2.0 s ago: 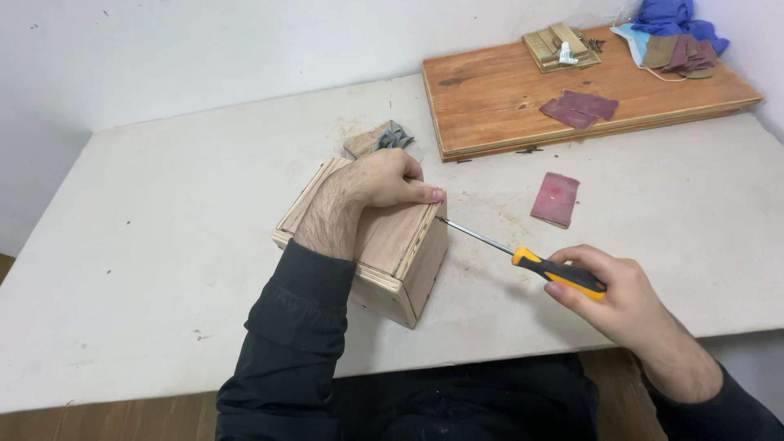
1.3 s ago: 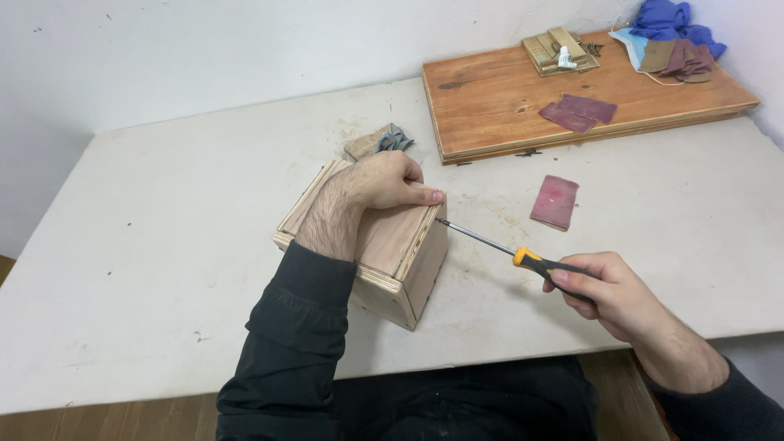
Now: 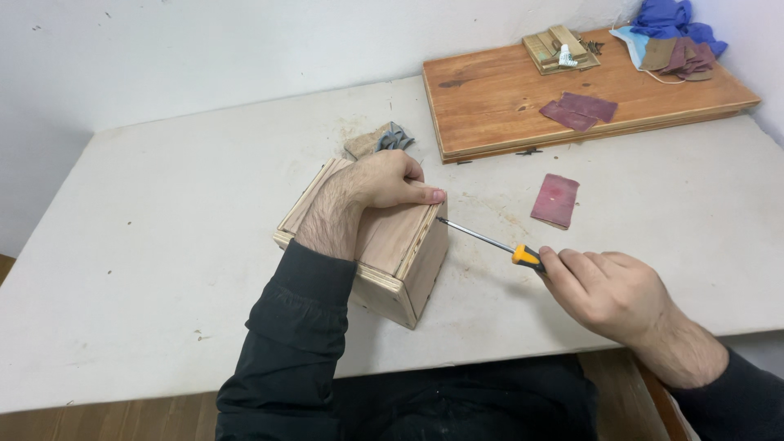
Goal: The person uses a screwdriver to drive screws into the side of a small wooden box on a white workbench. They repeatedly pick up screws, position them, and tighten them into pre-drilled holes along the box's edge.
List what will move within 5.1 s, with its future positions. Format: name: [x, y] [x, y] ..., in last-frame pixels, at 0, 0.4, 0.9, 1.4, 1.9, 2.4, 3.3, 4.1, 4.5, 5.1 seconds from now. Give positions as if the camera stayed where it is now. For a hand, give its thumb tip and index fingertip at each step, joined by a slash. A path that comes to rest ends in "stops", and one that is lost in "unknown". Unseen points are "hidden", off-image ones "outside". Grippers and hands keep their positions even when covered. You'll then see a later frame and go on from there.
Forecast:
right hand: [542, 264]/[547, 253] [543, 268]/[531, 266] [543, 259]/[546, 243] [546, 264]/[548, 248] [538, 266]/[532, 253] [528, 259]/[541, 243] [530, 265]/[550, 262] [525, 267]/[544, 245] [527, 262]/[553, 273] [538, 248]/[536, 230]

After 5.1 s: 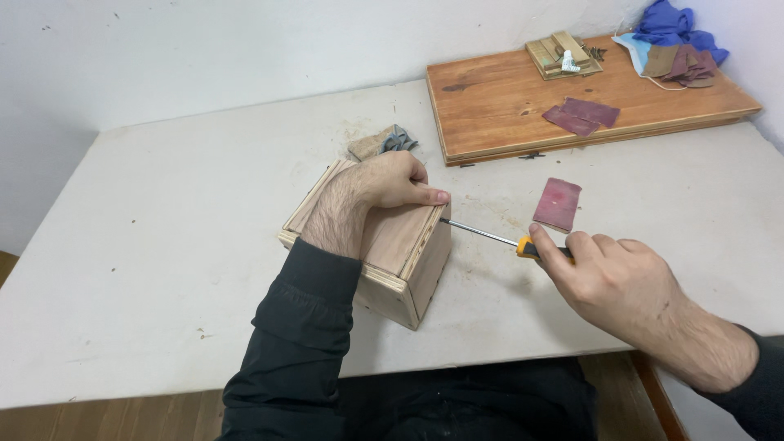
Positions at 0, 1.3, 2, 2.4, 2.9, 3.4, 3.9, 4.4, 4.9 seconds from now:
yellow and black screwdriver: [528, 247] [528, 251] [529, 250] [530, 250] [529, 253] [547, 250] [558, 249] [519, 229] [523, 229]
left hand: [451, 198]/[412, 204] [450, 198]/[415, 205] [452, 198]/[413, 204] [450, 199]/[415, 204] [470, 195]/[414, 207] [445, 220]/[427, 209] [447, 220]/[437, 196] [447, 208]/[430, 189] [423, 188]/[421, 183]
right hand: [541, 250]/[540, 232] [533, 264]/[540, 272] [525, 259]/[552, 243] [529, 258]/[533, 269] [527, 264]/[535, 265] [553, 267]/[552, 254] [564, 261]/[570, 252] [513, 221]/[520, 215] [536, 150]/[536, 154]

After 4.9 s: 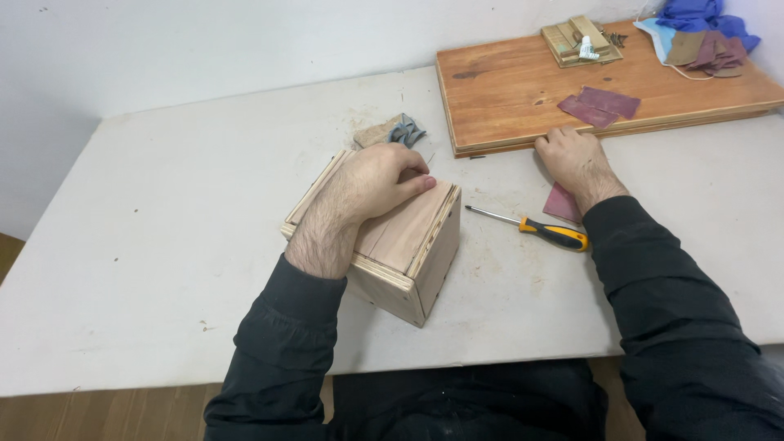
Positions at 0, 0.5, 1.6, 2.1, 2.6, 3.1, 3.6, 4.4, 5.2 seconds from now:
yellow and black screwdriver: [532, 227] [532, 227] [532, 227] [532, 227] [532, 227] [532, 227] [532, 227] [532, 227] [603, 226]
right hand: [548, 142]/[548, 147] [506, 155]/[508, 148] [439, 239]/[439, 224] [452, 234]/[451, 227] [452, 240]/[453, 229] [453, 228]/[455, 233] [448, 227]/[455, 240] [500, 235]/[499, 209] [597, 253]/[606, 231]

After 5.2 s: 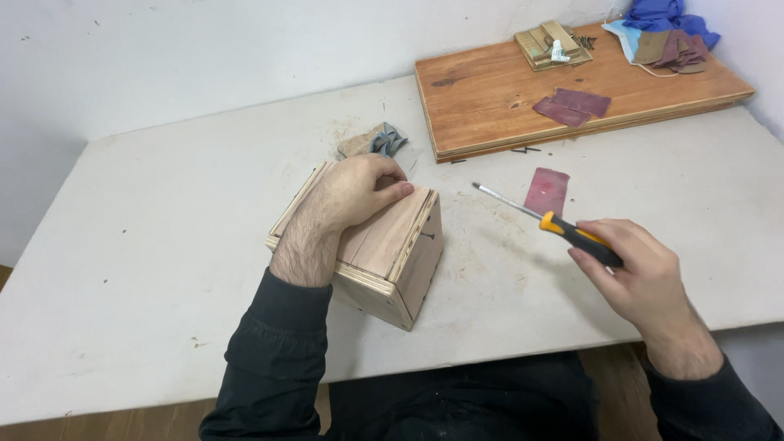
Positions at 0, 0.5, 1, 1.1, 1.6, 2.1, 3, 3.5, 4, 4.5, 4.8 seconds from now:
yellow and black screwdriver: [555, 224] [532, 265] [531, 265] [531, 265] [530, 267] [531, 267] [530, 267] [531, 264] [532, 247] [526, 268] [526, 269]
right hand: [575, 249]/[581, 228] [560, 288]/[563, 267] [562, 286]/[565, 268] [561, 287]/[564, 268] [561, 284]/[562, 272] [562, 286]/[562, 273] [560, 286]/[562, 273] [561, 285]/[564, 268] [561, 266]/[567, 239] [576, 299]/[568, 282] [569, 307]/[575, 268]

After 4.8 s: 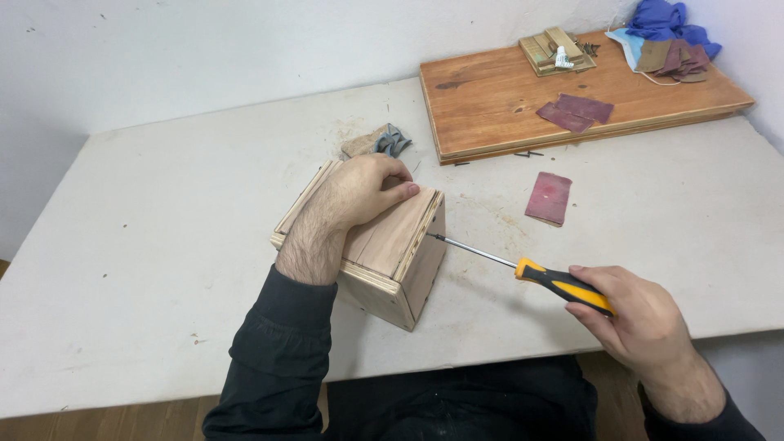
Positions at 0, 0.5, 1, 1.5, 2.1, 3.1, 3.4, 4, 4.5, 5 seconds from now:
right hand: [572, 309]/[578, 271] [575, 312]/[589, 274] [581, 310]/[592, 273] [585, 309]/[608, 277] [591, 296]/[593, 261] [580, 316]/[602, 263] [577, 299]/[593, 269] [587, 296]/[597, 281] [586, 285]/[586, 297] [585, 287]/[592, 278]

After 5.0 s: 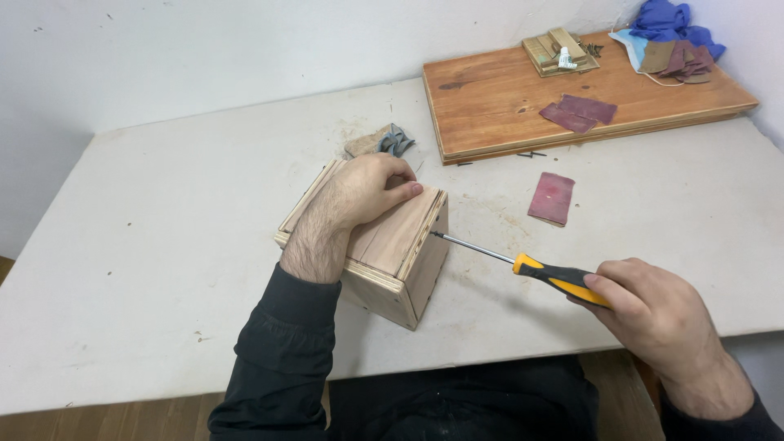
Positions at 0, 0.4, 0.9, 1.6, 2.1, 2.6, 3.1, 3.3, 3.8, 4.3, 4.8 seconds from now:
right hand: [587, 288]/[594, 279] [586, 274]/[566, 264] [593, 278]/[589, 265] [601, 273]/[589, 269] [590, 262]/[591, 295] [598, 275]/[598, 265] [580, 291]/[599, 245] [599, 272]/[596, 260] [592, 256]/[593, 289] [580, 283]/[590, 267] [585, 248]/[585, 287]

